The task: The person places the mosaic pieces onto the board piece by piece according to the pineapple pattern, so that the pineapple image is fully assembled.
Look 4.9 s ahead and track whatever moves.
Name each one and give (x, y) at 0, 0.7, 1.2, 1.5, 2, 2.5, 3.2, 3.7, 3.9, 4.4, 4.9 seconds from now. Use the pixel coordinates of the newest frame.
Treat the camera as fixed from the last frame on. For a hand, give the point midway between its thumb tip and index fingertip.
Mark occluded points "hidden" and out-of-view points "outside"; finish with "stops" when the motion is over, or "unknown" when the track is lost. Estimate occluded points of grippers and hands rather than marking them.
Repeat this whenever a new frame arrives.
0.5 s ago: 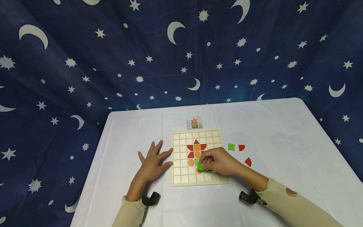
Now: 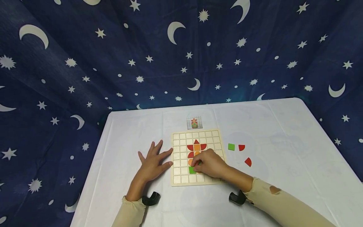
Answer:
green square mosaic tile: (231, 147) (231, 147) (231, 147) (227, 149) (204, 172) (200, 178) stops
red quarter-circle mosaic tile: (242, 148) (242, 148) (242, 148) (242, 148) (242, 148) (242, 148) (241, 148) (241, 148) (240, 150) (215, 174) (208, 178)
right hand: (194, 170) (200, 163) (232, 149) (228, 152) (205, 174) (201, 181) (224, 154) (244, 148) (242, 151) (217, 174) (208, 179)

